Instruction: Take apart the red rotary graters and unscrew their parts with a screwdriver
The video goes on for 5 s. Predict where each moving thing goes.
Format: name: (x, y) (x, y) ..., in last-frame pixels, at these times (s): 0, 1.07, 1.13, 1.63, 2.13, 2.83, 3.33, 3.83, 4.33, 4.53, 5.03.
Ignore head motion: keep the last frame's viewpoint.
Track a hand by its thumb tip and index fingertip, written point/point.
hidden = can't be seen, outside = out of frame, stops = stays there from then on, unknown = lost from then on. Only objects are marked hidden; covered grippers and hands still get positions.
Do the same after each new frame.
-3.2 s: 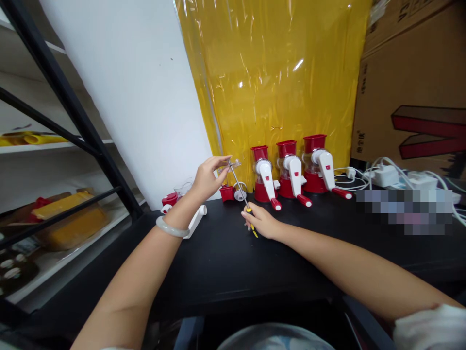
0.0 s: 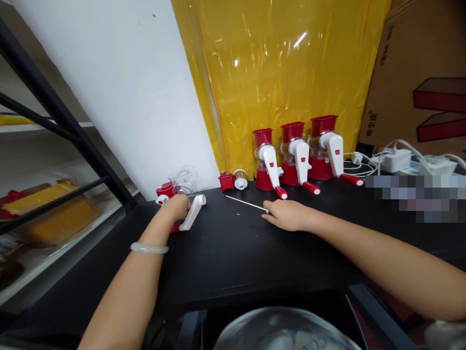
white crank handle with red grip: (190, 216) (190, 216) (190, 216) (190, 216) (190, 216) (192, 218) (196, 215) (202, 202) stops

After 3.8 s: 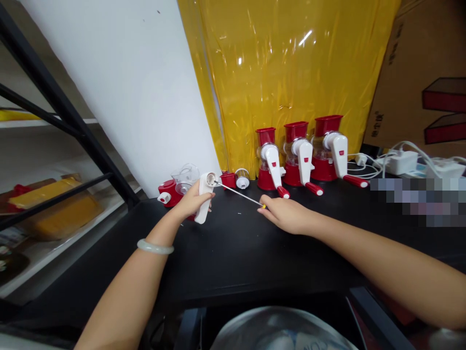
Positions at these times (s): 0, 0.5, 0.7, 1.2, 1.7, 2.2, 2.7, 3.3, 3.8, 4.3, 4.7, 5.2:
white crank handle with red grip: (204, 200) (203, 200) (202, 201) (203, 203) (204, 203) (203, 202) (203, 200) (202, 200) (202, 205) (200, 207) (198, 209) (197, 211)
left hand: (215, 195)/(212, 185) (213, 195)/(211, 186) (213, 196)/(210, 191) (214, 198)/(211, 195) (215, 200)/(214, 193) (212, 198)/(214, 190) (210, 197)/(210, 190) (210, 199)/(209, 192) (211, 204)/(213, 195) (210, 206)/(215, 197) stops

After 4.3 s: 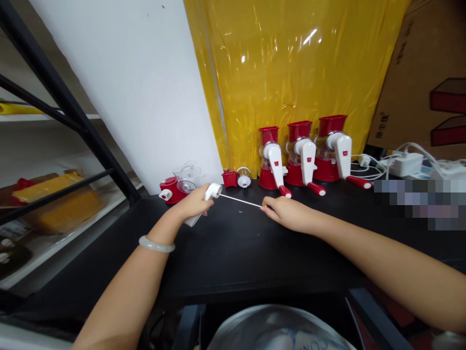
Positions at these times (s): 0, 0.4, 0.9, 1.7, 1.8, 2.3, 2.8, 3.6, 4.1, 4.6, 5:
right hand: (262, 209)/(266, 213) (263, 209)/(268, 211) (263, 209)/(270, 209) (262, 208)/(270, 208) (262, 207)/(270, 208) (266, 194)/(269, 200) (264, 199)/(267, 214) (262, 204)/(270, 222) (264, 203)/(272, 218) (267, 203)/(274, 206) (266, 200)/(272, 211)

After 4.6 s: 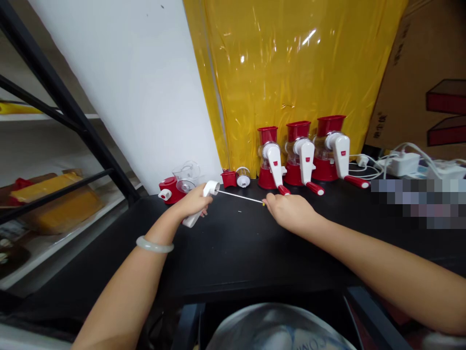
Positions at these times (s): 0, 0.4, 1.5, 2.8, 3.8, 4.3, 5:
right hand: (266, 202)/(273, 206) (265, 200)/(271, 210) (263, 200)/(275, 219) (262, 202)/(274, 222) (261, 207)/(273, 210) (261, 206)/(274, 220) (263, 208)/(271, 203)

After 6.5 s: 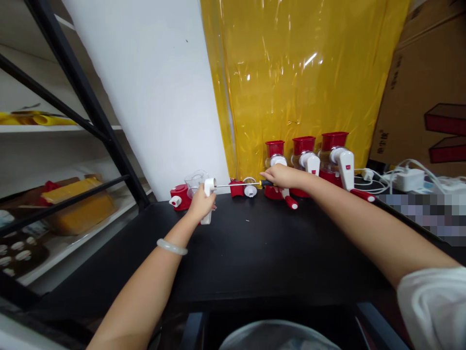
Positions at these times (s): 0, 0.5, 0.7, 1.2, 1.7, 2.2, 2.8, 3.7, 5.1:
left hand: (215, 196)/(213, 188) (215, 200)/(215, 196) (215, 198)/(213, 191) (215, 197)/(213, 189) (218, 200)/(217, 199) (217, 199)/(216, 193) stops
right hand: (257, 175)/(270, 186) (259, 171)/(265, 174) (258, 171)/(266, 180) (259, 167)/(271, 182) (260, 167)/(267, 171) (260, 168)/(270, 174) (262, 168)/(273, 181) (264, 163)/(269, 170) (261, 164)/(267, 172)

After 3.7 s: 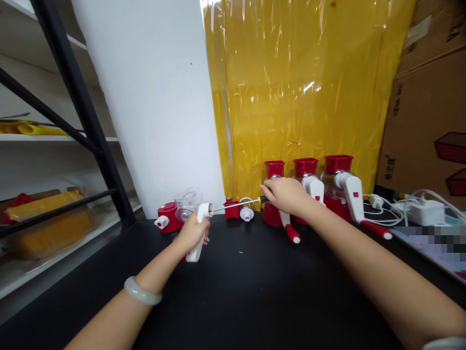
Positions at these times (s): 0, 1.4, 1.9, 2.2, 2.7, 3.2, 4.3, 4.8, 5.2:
white crank handle with red grip: (197, 237) (196, 237) (197, 231) (195, 233) (194, 236) (195, 230) (204, 229) stops
left hand: (210, 226)/(209, 219) (208, 223)/(207, 217) (205, 221)/(204, 211) (205, 221)/(203, 211) (205, 221)/(203, 221) (206, 219)/(203, 214) (213, 220)/(208, 209) stops
right hand: (263, 187)/(269, 193) (260, 188)/(266, 196) (261, 195)/(272, 208) (256, 194)/(265, 201) (255, 191)/(262, 196) (259, 191)/(267, 200) (278, 164)/(280, 177) (277, 163)/(279, 167) (277, 160)/(275, 177)

